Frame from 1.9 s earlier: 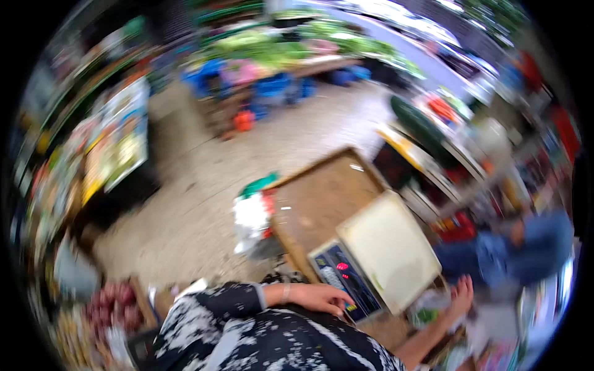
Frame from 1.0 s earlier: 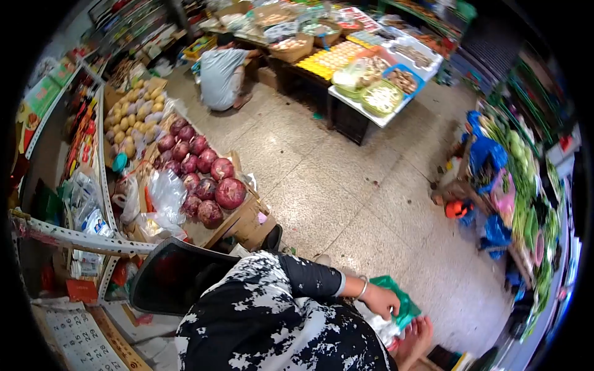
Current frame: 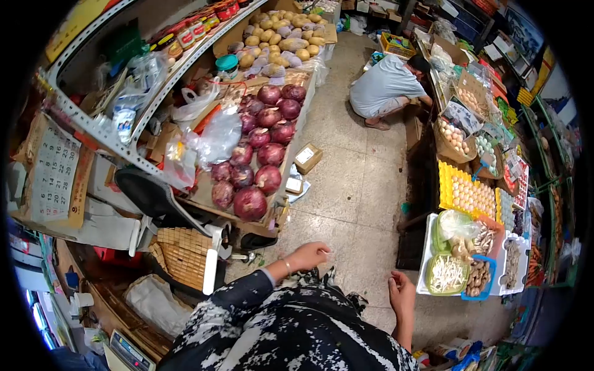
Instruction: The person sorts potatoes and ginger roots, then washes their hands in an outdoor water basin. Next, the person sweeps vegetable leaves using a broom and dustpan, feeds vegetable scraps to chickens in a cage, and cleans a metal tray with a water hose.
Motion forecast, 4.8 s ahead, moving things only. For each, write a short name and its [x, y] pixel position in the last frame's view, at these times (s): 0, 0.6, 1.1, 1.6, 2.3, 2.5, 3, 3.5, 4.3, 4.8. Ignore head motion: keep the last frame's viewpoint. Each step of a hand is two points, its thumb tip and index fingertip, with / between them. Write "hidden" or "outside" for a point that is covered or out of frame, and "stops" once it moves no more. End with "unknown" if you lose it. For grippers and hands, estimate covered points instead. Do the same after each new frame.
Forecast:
oval yellow potato: [303, 55] [303, 55] [303, 55] [303, 55] [311, 54] [312, 53] [313, 48] [266, 54] stops
plump yellow potato: [313, 49] [313, 49] [313, 49] [313, 49] [313, 49] [313, 49] [316, 45] [280, 35] [285, 30] [285, 30]
oblong brownish potato: hidden hidden hidden hidden [306, 35] [306, 35] [306, 35] [306, 35] [306, 27] [306, 22]
left hand: [327, 258]/[328, 252] [312, 150]/[312, 149] [337, 99]/[336, 100] [344, 64]/[343, 66] [319, 51]/[309, 45] [318, 49]/[307, 45] [321, 43]/[304, 44] [272, 44]/[263, 53] [311, 31]/[307, 25] [311, 24]/[302, 17]
right hand: [392, 280]/[394, 273] [341, 151]/[336, 148] [381, 95]/[379, 94] [370, 63]/[367, 63] [339, 44]/[337, 44] [325, 37]/[324, 33] [318, 39]/[316, 37] [286, 32]/[281, 29] [318, 30]/[323, 33] [318, 23]/[316, 24]

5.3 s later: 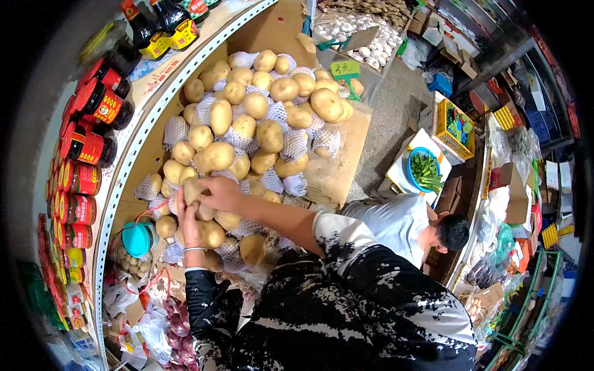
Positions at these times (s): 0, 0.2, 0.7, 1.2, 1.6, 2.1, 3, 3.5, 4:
large brownish potato: [195, 192] [193, 198] [194, 202] [190, 204] [178, 215] [172, 220] stops
large oval yellow potato: [326, 105] [326, 105] [323, 100] [208, 185] [197, 184] [197, 207] stops
smooth yellow potato: [344, 111] [344, 111] [344, 111] [344, 111] [344, 111] [344, 111] [330, 112] [336, 121] [281, 236]
potato in white foam net: [326, 142] [326, 142] [326, 142] [326, 142] [326, 142] [321, 136] [289, 201] stops
left hand: [195, 203]/[182, 187] [200, 196]/[180, 192] [201, 203]/[179, 201] [202, 205]/[179, 207] [185, 215]/[165, 218] [192, 224]/[172, 226] [257, 258]/[238, 245] [276, 256]/[261, 246] [286, 254]/[281, 250]
right hand: [203, 200]/[199, 181] [258, 150]/[264, 133] [313, 112]/[333, 96] [221, 202]/[205, 164] [210, 193]/[202, 169] [312, 144]/[331, 127] [338, 123]/[340, 99] [339, 134]/[344, 111] [294, 226]/[272, 229]

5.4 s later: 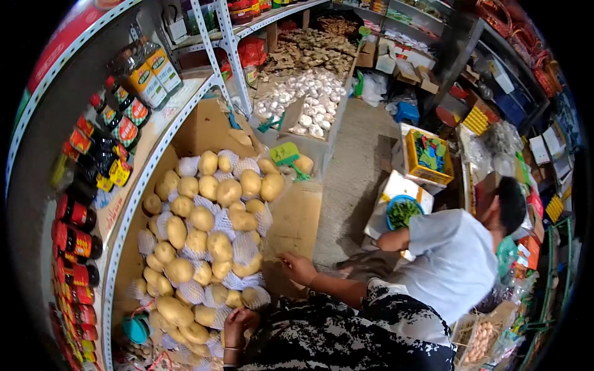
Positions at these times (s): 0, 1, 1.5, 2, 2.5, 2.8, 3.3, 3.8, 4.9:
left hand: [244, 311]/[245, 308] [277, 254]/[276, 254] [296, 235]/[294, 235] [342, 123]/[334, 108] [334, 103]/[321, 90] [317, 91]/[301, 79] [315, 85]/[301, 75] [335, 61]/[327, 62] [326, 55]/[325, 61]
right hand: [281, 264]/[278, 255] [316, 214]/[313, 211] [345, 220]/[343, 218] [367, 125]/[365, 114] [332, 95]/[325, 74] [318, 87]/[310, 72] [325, 59]/[323, 51] [344, 53]/[340, 46] [343, 47]/[331, 39]

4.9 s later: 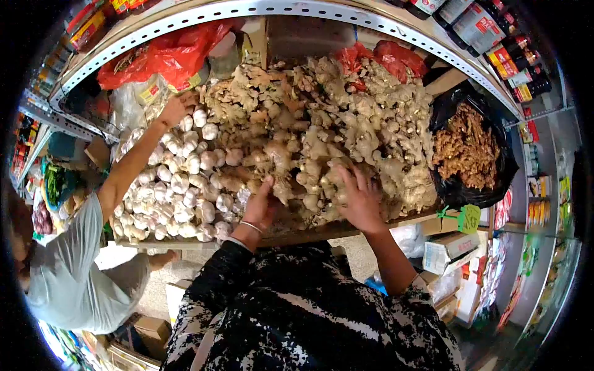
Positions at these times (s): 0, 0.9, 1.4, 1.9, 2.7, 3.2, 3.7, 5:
elongated ginger root: hidden [349, 65] [350, 65] [346, 65] [346, 65] [346, 63] [360, 62] hidden
left hand: [271, 178]/[277, 179] [269, 204]/[270, 200] [267, 198]/[270, 196] [277, 125]/[267, 117] [256, 100]/[243, 83] [242, 77]/[226, 80] [230, 100]/[229, 90] [261, 222]/[246, 216]
right hand: [341, 206]/[342, 167] [341, 74]/[358, 51] [339, 76]/[359, 57] [294, 73]/[291, 60] [251, 89]/[250, 76] [336, 77]/[358, 63] [356, 77]/[371, 56] [314, 157]/[308, 150]

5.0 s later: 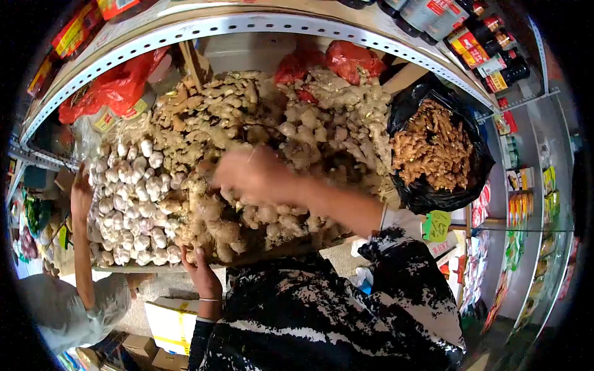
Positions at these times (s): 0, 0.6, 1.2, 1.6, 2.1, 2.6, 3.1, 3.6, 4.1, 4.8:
knobby ginger root: [327, 91] [336, 91] [301, 130] [294, 134] stops
left hand: [196, 250]/[186, 243] [200, 259]/[187, 252] [208, 244]/[180, 235] [213, 250]/[187, 240] [217, 246]/[191, 240] [217, 243]/[193, 238] [215, 244]/[187, 240] [216, 243]/[190, 237] [216, 242]/[190, 240] [216, 247]/[192, 237]
right hand: [228, 187]/[221, 181] [362, 109]/[349, 99] [308, 159]/[297, 146] [367, 110]/[375, 98] [328, 107]/[334, 80] [324, 98]/[311, 73] [368, 88]/[382, 88] [369, 81]/[383, 83] [387, 83]/[395, 82] [399, 88]/[410, 86]

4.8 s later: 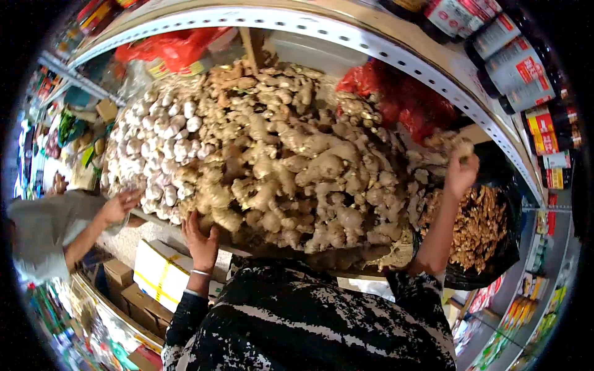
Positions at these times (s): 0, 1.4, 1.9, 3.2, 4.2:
large ginger cluster: hidden [267, 201] [277, 189] hidden hidden
left hand: [212, 229]/[195, 211] [217, 193]/[196, 165] [259, 213]/[246, 178] [329, 278]/[337, 263] [436, 248]/[430, 229]
right hand: [457, 147]/[470, 149] [296, 230]/[306, 207] [264, 225]/[294, 200] [445, 261]/[457, 251] [463, 233]/[458, 223]

